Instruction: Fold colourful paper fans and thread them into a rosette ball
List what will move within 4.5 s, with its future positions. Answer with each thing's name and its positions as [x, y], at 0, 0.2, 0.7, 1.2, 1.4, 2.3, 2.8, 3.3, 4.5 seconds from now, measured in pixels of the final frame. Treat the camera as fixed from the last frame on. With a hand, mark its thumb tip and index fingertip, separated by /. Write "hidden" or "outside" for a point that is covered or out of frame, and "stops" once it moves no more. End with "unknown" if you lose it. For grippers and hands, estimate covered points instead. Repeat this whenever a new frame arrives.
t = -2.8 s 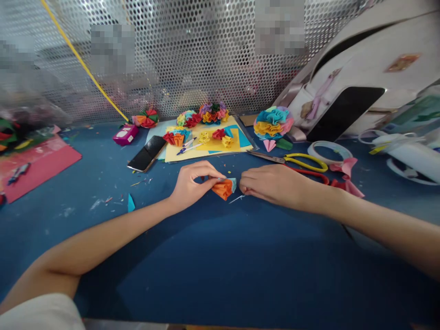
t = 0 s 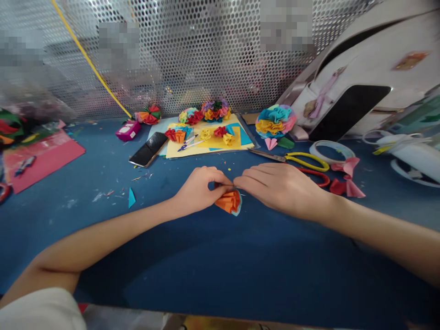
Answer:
orange and light blue folded paper fans: [230, 202] [230, 201] [229, 201] [230, 204] [230, 204] [227, 201] [227, 201] [228, 201] [228, 189]
left hand: [228, 186]/[233, 194] [228, 186]/[234, 192] [230, 191]/[225, 194] [235, 193]/[227, 192] [235, 194]/[225, 189] [225, 191]/[227, 194] [222, 191]/[230, 195] [223, 192]/[230, 196] [219, 183]/[226, 184]
right hand: [246, 181]/[242, 188] [247, 179]/[244, 184] [247, 182]/[244, 188] [234, 189]/[241, 194] [234, 190]/[240, 196] [236, 189]/[239, 193] [238, 187]/[239, 192] [240, 189]/[239, 195] [249, 169]/[248, 172]

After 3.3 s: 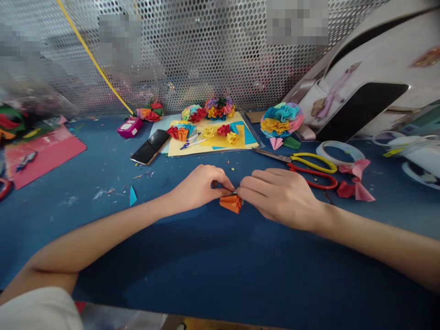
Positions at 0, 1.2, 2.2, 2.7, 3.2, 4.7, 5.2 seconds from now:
orange and light blue folded paper fans: [232, 202] [232, 189] [229, 178] [238, 186] [234, 182] stops
thin white wire: hidden [242, 177] [251, 194] stops
left hand: [227, 193]/[234, 197] [222, 183]/[230, 184] [217, 177]/[225, 176] [227, 180]/[229, 180] [231, 191]/[235, 177] [227, 188]/[240, 164] [227, 184]/[231, 184]
right hand: [245, 190]/[244, 196] [256, 169]/[254, 173] [245, 185]/[228, 172] [245, 183]/[240, 175] [248, 182]/[236, 170] [244, 193]/[238, 171] [238, 188]/[235, 177]

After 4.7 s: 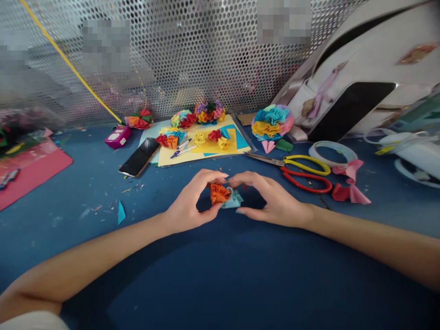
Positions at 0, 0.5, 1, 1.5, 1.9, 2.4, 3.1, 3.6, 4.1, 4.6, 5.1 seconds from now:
orange and light blue folded paper fans: [225, 195] [224, 197] [219, 200] [219, 201] [219, 202] [218, 206] [213, 210] stops
yellow folded paper fan: [223, 143] [223, 143] [223, 143] [223, 143] [223, 143] [238, 180] [230, 220] [228, 222] [223, 225] stops
left hand: [218, 202]/[229, 178] [218, 198]/[222, 198] [218, 206]/[215, 202] [224, 214]/[223, 191] [225, 221]/[230, 185] [222, 221]/[232, 186] [217, 208]/[216, 208] [220, 216]/[214, 212] [215, 216]/[212, 215] [214, 215]/[211, 217] [215, 215]/[215, 217]
right hand: [236, 207]/[228, 184] [230, 200]/[226, 188] [229, 198]/[230, 193] [235, 143]/[231, 142] [223, 142]/[226, 142] [239, 176]/[234, 173] [227, 209]/[223, 202] [226, 210]/[228, 211] [220, 214]/[227, 213] [224, 214]/[227, 210] [222, 212]/[221, 212]

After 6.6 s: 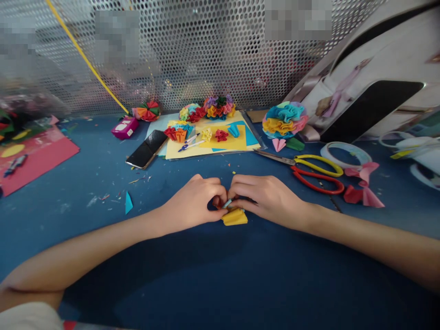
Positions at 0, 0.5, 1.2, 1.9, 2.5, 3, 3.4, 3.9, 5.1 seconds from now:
orange and light blue folded paper fans: [225, 204] [228, 203] [226, 198] [227, 200] [225, 198] [226, 196] [226, 197] [228, 193] [229, 199]
left hand: [224, 210]/[220, 210] [223, 209]/[221, 212] [222, 200]/[227, 198] [220, 198]/[228, 198] [228, 205]/[227, 201] [221, 199]/[228, 198] [224, 200]/[229, 201] [225, 194]/[226, 186] [224, 197]/[229, 191]
right hand: [229, 200]/[231, 204] [228, 207]/[235, 206] [226, 201]/[238, 203] [229, 199]/[239, 204] [231, 199]/[238, 205] [229, 199]/[238, 204] [230, 199]/[240, 205] [231, 198]/[238, 202] [231, 195]/[237, 202]

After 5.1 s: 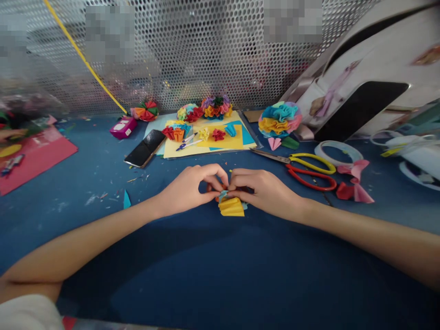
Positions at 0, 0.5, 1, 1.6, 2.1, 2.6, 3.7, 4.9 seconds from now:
orange and light blue folded paper fans: [225, 195] [226, 195] [225, 194] [225, 190] [227, 191] [227, 191] [234, 200] [247, 203]
yellow folded paper fan: [232, 207] [231, 208] [231, 208] [231, 206] [231, 207] [231, 207] [227, 214] [232, 218]
left hand: [220, 194]/[225, 187] [218, 196]/[223, 185] [216, 195]/[223, 184] [218, 191]/[225, 183] [219, 193]/[228, 181] [218, 197]/[230, 178] [217, 198]/[228, 189] [234, 199]/[235, 204]
right hand: [227, 192]/[233, 198] [228, 192]/[232, 190] [230, 191]/[230, 195] [228, 189]/[232, 193] [230, 189]/[232, 190] [230, 191]/[231, 191] [254, 200]/[249, 199] [247, 224]/[221, 200]

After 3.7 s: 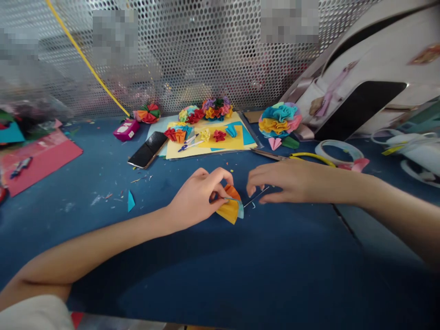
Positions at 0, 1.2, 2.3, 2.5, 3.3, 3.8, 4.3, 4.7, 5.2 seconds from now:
orange and light blue folded paper fans: [235, 199] [247, 200] [217, 175] [219, 177] [219, 179] [215, 182] [220, 183] [225, 185] [218, 179]
yellow folded paper fan: [228, 212] [233, 215] [217, 193] [217, 193] [217, 193] [220, 194] [223, 193] stops
thin white wire: [256, 196] hidden [255, 205] [253, 202] [228, 183] [220, 180] stops
left hand: [219, 197]/[229, 188] [235, 197]/[236, 202] [216, 179]/[215, 187] [213, 180]/[216, 185] [213, 182]/[218, 185] [216, 184]/[218, 185] [218, 182]/[220, 184] [219, 184]/[215, 180] [217, 182]/[212, 185]
right hand: [255, 199]/[250, 197] [247, 221]/[223, 199] [266, 200]/[260, 202] [264, 197]/[268, 202] [239, 178]/[239, 182] [230, 177]/[225, 180] stops

